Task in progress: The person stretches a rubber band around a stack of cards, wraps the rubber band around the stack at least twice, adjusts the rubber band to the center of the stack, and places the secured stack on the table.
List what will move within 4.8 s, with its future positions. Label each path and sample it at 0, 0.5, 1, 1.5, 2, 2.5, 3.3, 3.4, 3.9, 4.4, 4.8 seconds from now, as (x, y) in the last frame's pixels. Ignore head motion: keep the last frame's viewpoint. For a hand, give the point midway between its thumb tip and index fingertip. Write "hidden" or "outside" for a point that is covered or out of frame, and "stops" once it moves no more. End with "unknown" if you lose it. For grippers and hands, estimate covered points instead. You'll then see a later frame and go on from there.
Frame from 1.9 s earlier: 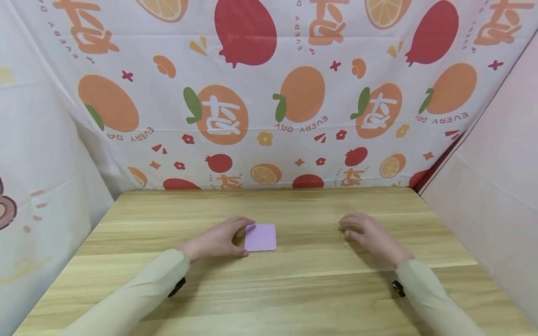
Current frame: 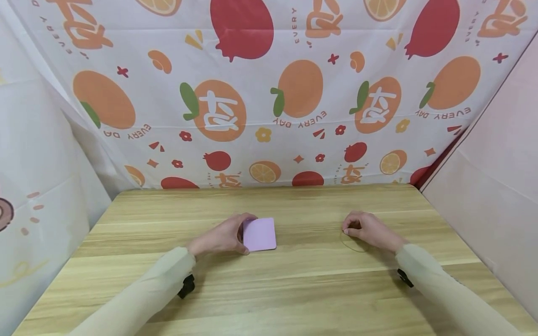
stack of pink square cards: (260, 234) (259, 234) (259, 233) (260, 232) (263, 231) (266, 226) (269, 226) (271, 227) (274, 229) stops
thin tan rubber band: (352, 242) (353, 242) (354, 241) (354, 238) (346, 225) (333, 220) (306, 216) (303, 216) (292, 216) stops
left hand: (238, 236) (237, 231) (236, 230) (237, 229) (240, 227) (243, 223) (247, 223) (248, 222) (253, 224) (254, 224) (255, 228)
right hand: (330, 232) (332, 230) (334, 230) (334, 227) (330, 219) (319, 216) (290, 213) (288, 214) (275, 215) stops

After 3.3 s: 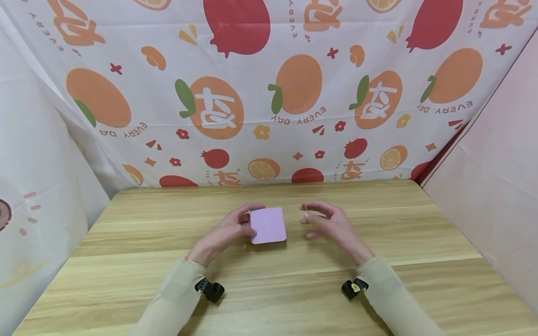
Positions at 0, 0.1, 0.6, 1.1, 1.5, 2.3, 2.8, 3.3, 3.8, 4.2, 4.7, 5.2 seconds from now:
stack of pink square cards: (268, 225) (270, 225) (273, 228) (276, 229) (278, 228) (277, 228) (270, 216) (259, 203) (248, 205) (251, 205) (254, 209) (255, 208)
thin tan rubber band: (306, 214) (303, 214) (292, 215) (286, 216) (289, 214) (288, 215) (281, 211) (272, 208) (259, 215) (262, 213) (270, 213) (268, 214)
left hand: (246, 221) (247, 221) (252, 223) (253, 223) (254, 227) (253, 230) (246, 218) (234, 205) (225, 206) (227, 208) stops
right hand: (290, 212) (287, 212) (275, 214) (271, 217) (273, 216) (272, 217) (266, 225) (257, 239) (239, 254) (248, 222) (262, 213) (262, 219)

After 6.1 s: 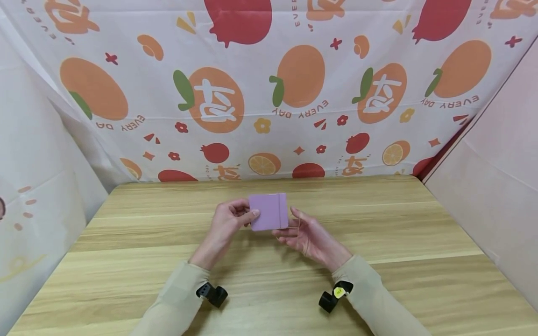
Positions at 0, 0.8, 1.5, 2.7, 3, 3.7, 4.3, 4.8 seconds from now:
stack of pink square cards: (268, 212) (274, 227) (268, 216) (261, 210) (263, 213) (263, 214) (268, 214) (271, 218)
thin tan rubber band: (281, 218) (290, 234) (285, 217) (272, 208) (274, 210) (274, 211) (278, 214) (282, 218)
left hand: (243, 212) (251, 230) (245, 216) (237, 210) (239, 213) (239, 214) (244, 215) (247, 219)
right hand: (270, 215) (265, 219) (267, 217) (261, 222) (262, 221) (263, 220) (268, 214) (276, 205)

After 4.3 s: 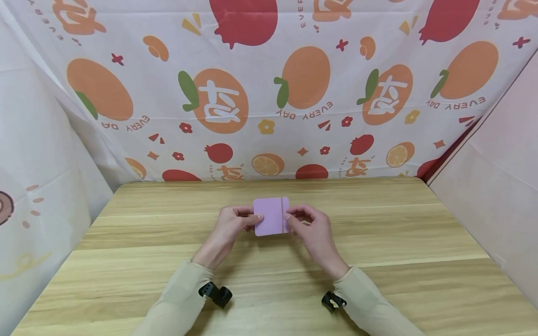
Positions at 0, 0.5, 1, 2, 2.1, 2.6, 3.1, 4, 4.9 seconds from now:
stack of pink square cards: (272, 216) (274, 220) (279, 226) (283, 231) (284, 230) (279, 223) (270, 213) stops
thin tan rubber band: (282, 216) (285, 220) (290, 227) (293, 231) (293, 230) (288, 223) (279, 212) stops
left hand: (248, 216) (251, 220) (255, 226) (260, 231) (260, 230) (255, 223) (246, 212) stops
right hand: (272, 215) (280, 207) (279, 209) (276, 214) (276, 212) (277, 210) (272, 220) (267, 230) (263, 229)

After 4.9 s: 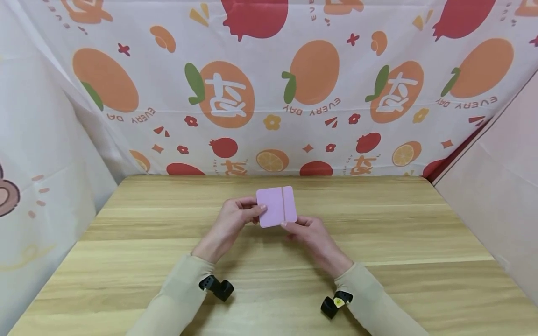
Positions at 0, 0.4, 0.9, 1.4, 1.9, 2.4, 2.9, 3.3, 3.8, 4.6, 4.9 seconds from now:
stack of pink square cards: (277, 206) (276, 206) (282, 215) (288, 221) (289, 225) (292, 230) (292, 230) (289, 223) (281, 213) (276, 208) (277, 208)
thin tan rubber band: (283, 205) (282, 205) (289, 215) (295, 221) (296, 226) (298, 231) (298, 231) (295, 224) (287, 213) (281, 207) (281, 207)
left hand: (252, 206) (251, 205) (257, 214) (263, 219) (264, 223) (268, 226) (268, 228) (265, 221) (256, 212) (250, 206) (251, 207)
right hand: (267, 225) (268, 223) (279, 205) (284, 205) (283, 209) (282, 209) (283, 211) (285, 205) (279, 217) (269, 225) (267, 226)

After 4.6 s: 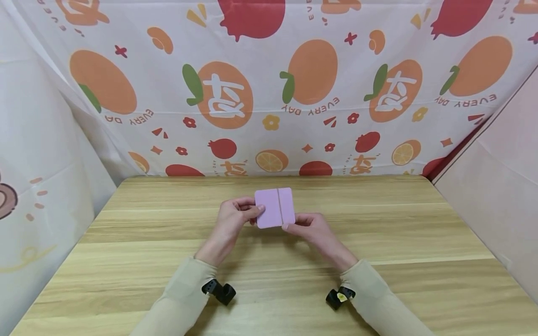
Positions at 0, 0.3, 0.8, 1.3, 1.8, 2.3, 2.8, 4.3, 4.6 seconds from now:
stack of pink square cards: (275, 208) (277, 208) (276, 208) (276, 208) (279, 213) (284, 218) (289, 225) (287, 224) (281, 215)
thin tan rubber band: (280, 207) (281, 207) (281, 207) (280, 207) (284, 213) (288, 218) (294, 226) (291, 224) (283, 215)
left hand: (250, 207) (251, 207) (251, 207) (251, 208) (254, 211) (259, 217) (264, 223) (263, 221) (255, 213)
right hand: (268, 226) (267, 226) (266, 227) (266, 228) (275, 213) (283, 202) (281, 208) (283, 206) (277, 212)

